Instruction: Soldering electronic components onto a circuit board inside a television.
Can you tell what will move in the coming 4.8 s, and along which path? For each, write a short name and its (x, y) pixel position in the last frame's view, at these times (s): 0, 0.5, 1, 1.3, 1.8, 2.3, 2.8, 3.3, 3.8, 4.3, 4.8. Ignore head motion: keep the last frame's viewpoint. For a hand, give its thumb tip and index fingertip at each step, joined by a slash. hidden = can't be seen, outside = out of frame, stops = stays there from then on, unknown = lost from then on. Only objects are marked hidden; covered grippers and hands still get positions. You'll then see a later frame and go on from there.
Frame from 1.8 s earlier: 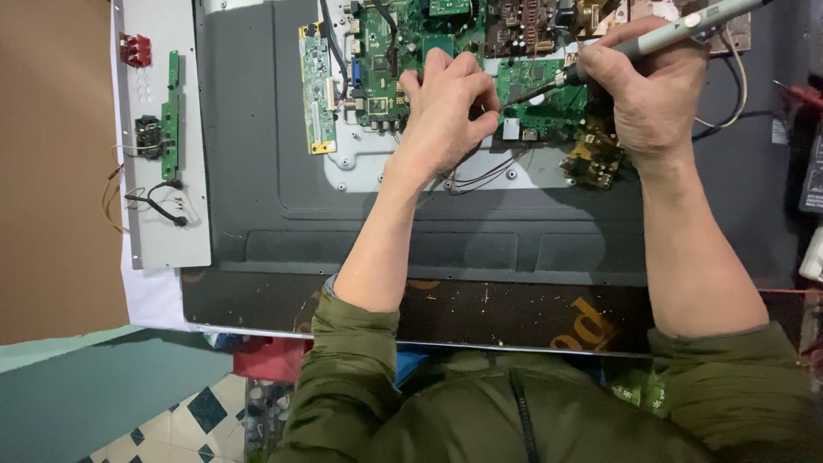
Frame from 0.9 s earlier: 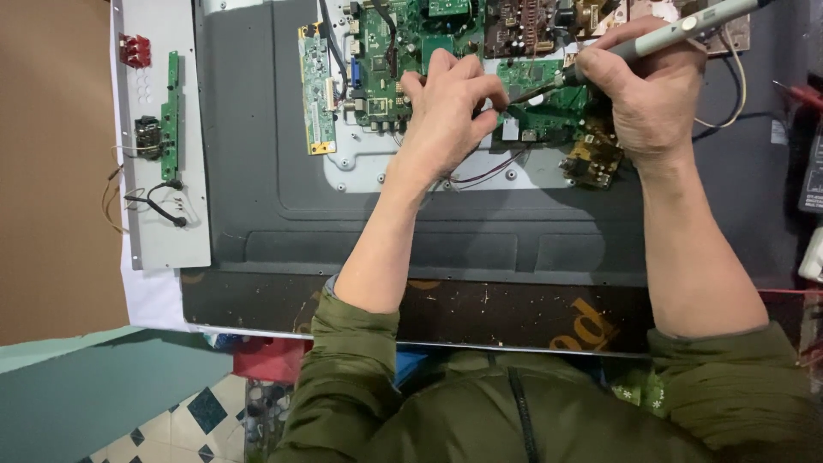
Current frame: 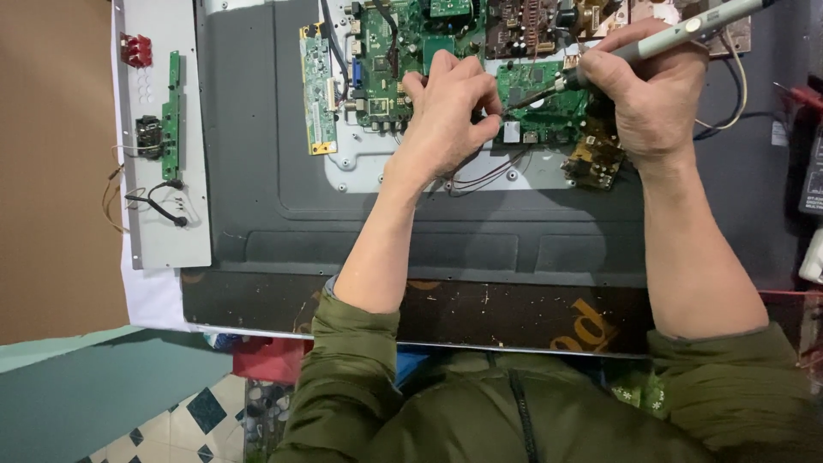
white and grey soldering iron: (643, 49) (631, 54) (635, 51) (632, 51) (641, 48) (646, 51) (671, 60) (669, 60) (666, 63) (667, 64) (657, 64)
left hand: (491, 115)/(488, 119) (490, 117)/(487, 119) (489, 115)/(485, 121) (489, 113)/(484, 120) (490, 114)/(485, 121) (497, 102)/(494, 100) (502, 102)/(498, 95) (508, 100)/(507, 91) (497, 85)/(525, 74) (502, 90)/(520, 88) (509, 95)/(518, 91)
right hand: (585, 53)/(593, 53) (574, 58)/(583, 57) (577, 55)/(588, 55) (574, 55)/(583, 56) (585, 53)/(597, 52) (591, 46)/(598, 50) (615, 47)/(614, 44) (616, 46)/(614, 49) (611, 50)/(612, 55) (616, 49)/(612, 58) (605, 50)/(605, 58)

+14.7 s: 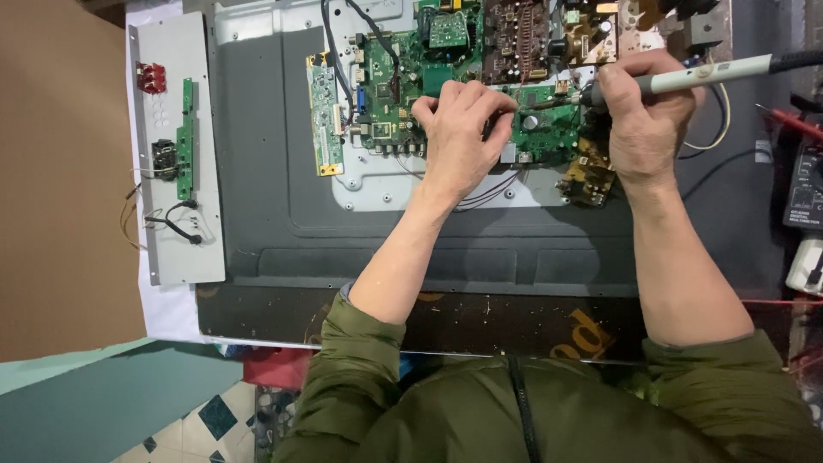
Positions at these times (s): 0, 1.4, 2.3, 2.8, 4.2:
right hand: (608, 67)/(607, 75) (602, 71)/(601, 80) (595, 71)/(600, 83) stops

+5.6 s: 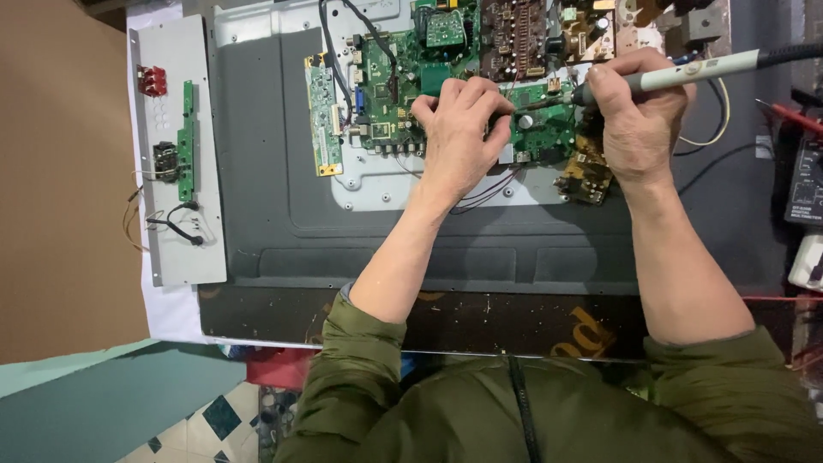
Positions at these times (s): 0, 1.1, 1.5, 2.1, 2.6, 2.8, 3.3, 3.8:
left hand: (502, 114)/(507, 115) (494, 112)/(506, 113) (488, 107)/(514, 93) (493, 107)/(515, 83) stops

